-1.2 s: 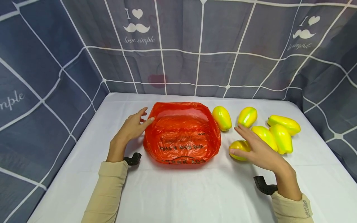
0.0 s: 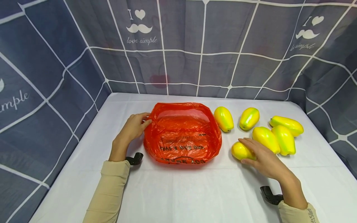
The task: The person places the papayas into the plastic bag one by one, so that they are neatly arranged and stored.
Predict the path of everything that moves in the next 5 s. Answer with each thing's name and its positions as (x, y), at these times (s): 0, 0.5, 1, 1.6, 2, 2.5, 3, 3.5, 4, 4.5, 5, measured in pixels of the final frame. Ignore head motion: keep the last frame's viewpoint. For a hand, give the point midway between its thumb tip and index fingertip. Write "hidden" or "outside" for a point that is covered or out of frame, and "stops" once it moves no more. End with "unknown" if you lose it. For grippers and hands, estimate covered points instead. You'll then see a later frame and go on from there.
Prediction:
yellow papaya: (244, 152) (245, 151) (245, 150) (244, 145) (238, 139) (217, 131) (181, 123) (172, 114) (171, 120) stops
right hand: (241, 152) (242, 150) (243, 150) (243, 146) (236, 139) (215, 132) (177, 125) (166, 114) (165, 119) (166, 122) (165, 122)

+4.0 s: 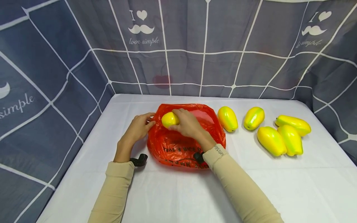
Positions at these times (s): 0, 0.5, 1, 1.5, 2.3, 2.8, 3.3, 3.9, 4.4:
right hand: (168, 120) (169, 122) (168, 123) (169, 123) (183, 118) (196, 123) (210, 120) (223, 117) (227, 117)

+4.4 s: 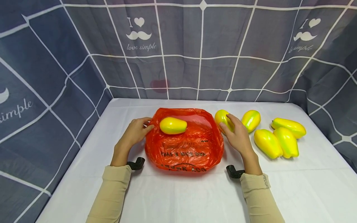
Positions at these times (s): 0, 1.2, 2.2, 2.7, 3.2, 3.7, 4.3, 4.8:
yellow papaya: (224, 121) (223, 119) (223, 120) (223, 121) (225, 118) (222, 115) (201, 122) (177, 133)
right hand: (224, 119) (222, 116) (222, 117) (222, 119) (223, 115) (220, 112) (198, 121) (174, 133)

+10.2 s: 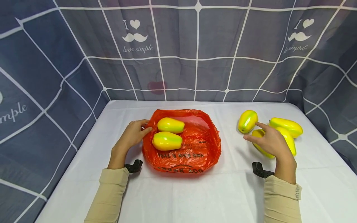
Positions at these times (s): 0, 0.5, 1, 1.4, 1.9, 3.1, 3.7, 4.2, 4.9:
yellow papaya: (263, 142) (263, 143) (261, 143) (260, 142) (259, 142) (257, 132) (250, 125) (233, 123) (185, 136)
right hand: (251, 130) (255, 132) (254, 135) (252, 134) (253, 134) (251, 125) (245, 121) (229, 119) (180, 136)

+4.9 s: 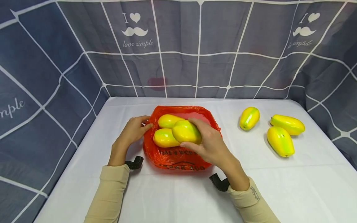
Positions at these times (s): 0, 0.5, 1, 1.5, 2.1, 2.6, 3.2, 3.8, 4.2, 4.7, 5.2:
yellow papaya: (187, 133) (170, 150) (167, 154) (166, 156) stops
right hand: (182, 134) (163, 149) (159, 155) (158, 157) (163, 157) (160, 157) (161, 157) (162, 155) (167, 149) (182, 137) (209, 122)

